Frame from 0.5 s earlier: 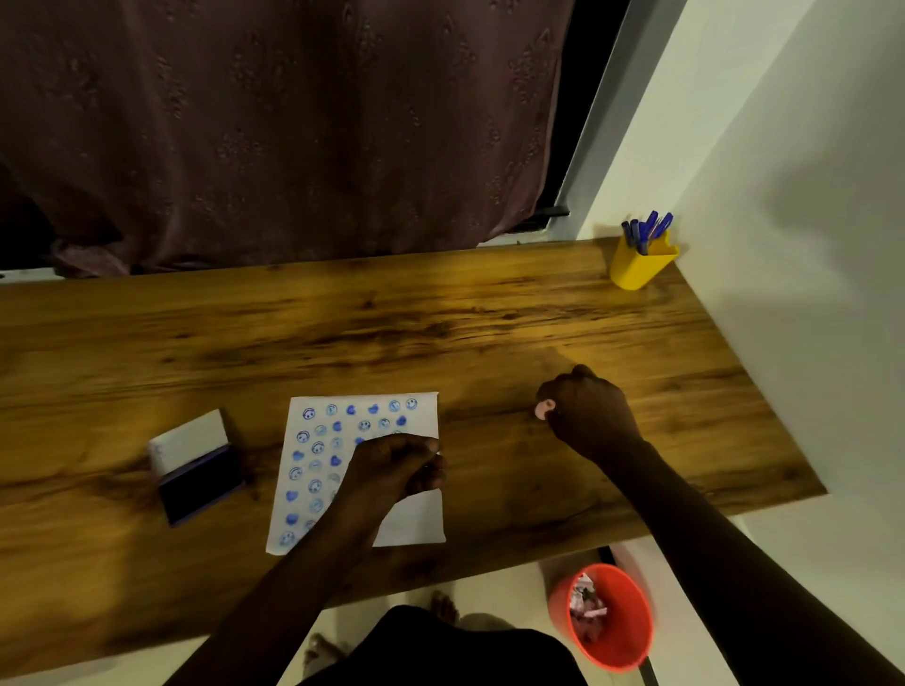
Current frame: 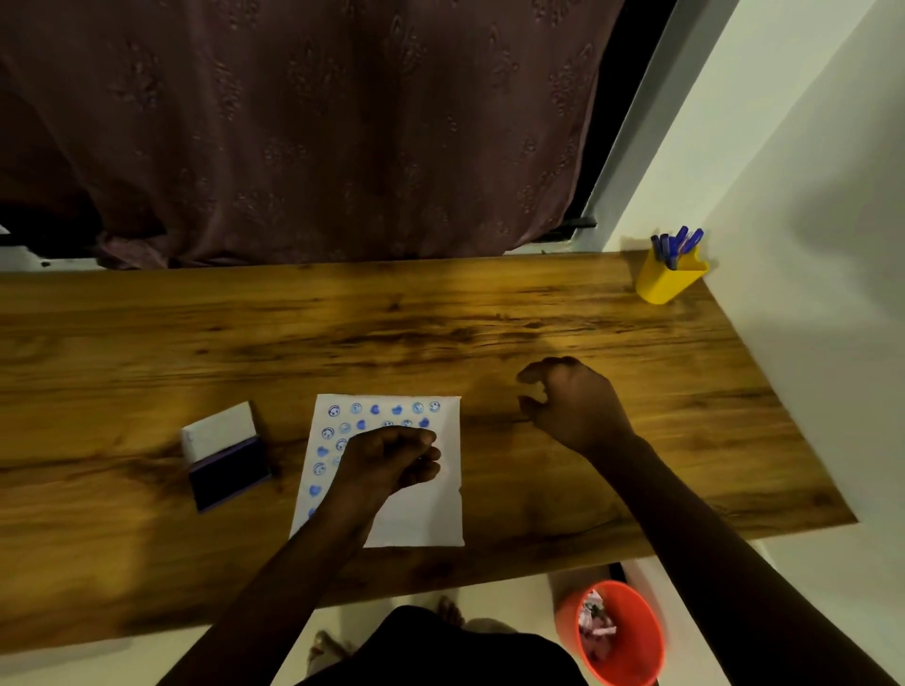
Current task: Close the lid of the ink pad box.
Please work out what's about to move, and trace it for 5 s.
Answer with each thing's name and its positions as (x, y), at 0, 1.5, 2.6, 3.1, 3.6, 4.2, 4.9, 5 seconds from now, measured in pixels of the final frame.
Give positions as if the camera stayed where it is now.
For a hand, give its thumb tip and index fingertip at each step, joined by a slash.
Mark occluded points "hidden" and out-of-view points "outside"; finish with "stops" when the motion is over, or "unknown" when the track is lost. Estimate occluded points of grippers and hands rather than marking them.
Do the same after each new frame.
ink pad box with white lid: (226, 455) (218, 454) (208, 456) (213, 471) (213, 473) (206, 481) (210, 476) (211, 476)
left hand: (426, 435)/(427, 431) (178, 455)/(170, 422) (169, 460)/(166, 424) (177, 500)/(184, 469) (194, 525)/(212, 489) (203, 524)/(194, 481) (206, 508)/(195, 472) (205, 510)/(194, 473)
right hand: (520, 398)/(518, 373) (237, 502)/(239, 421) (234, 489)/(239, 409) (241, 488)/(242, 418) (249, 489)/(243, 427) (243, 469)/(242, 444) (251, 456)/(245, 444) (253, 455)/(248, 448)

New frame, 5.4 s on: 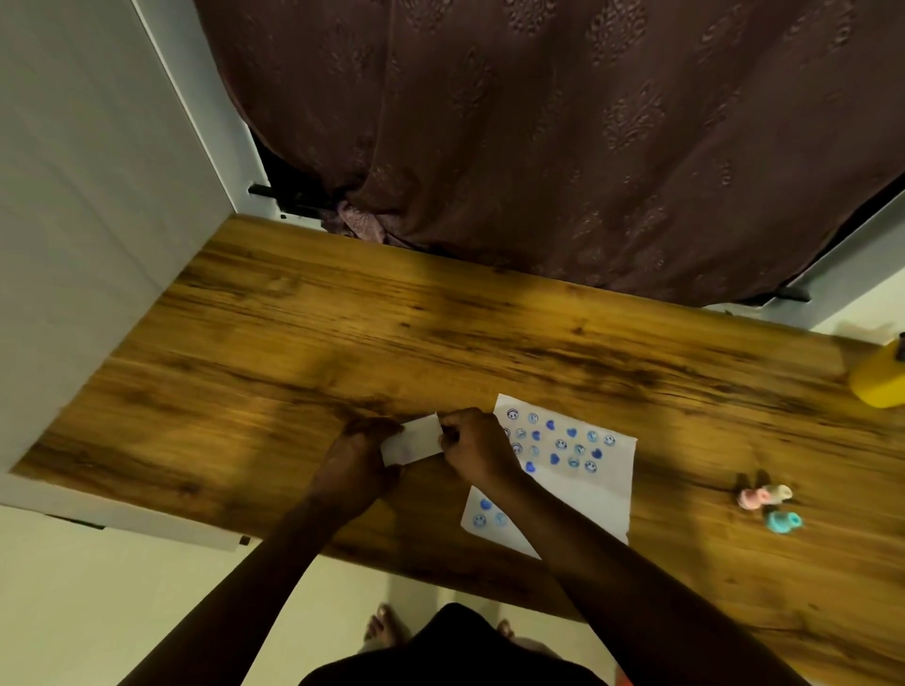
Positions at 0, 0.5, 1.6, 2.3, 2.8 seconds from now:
ink pad box with white lid: (413, 440) (415, 435) (665, 428) (687, 426) (695, 427)
left hand: (398, 470)/(397, 429) (408, 469)/(391, 417) (632, 428)/(628, 407) (660, 419)/(657, 418) (639, 385)/(639, 388)
right hand: (441, 434)/(435, 424) (444, 433)/(447, 414) (698, 447)/(701, 443) (720, 435)/(726, 432) (728, 418)/(734, 427)

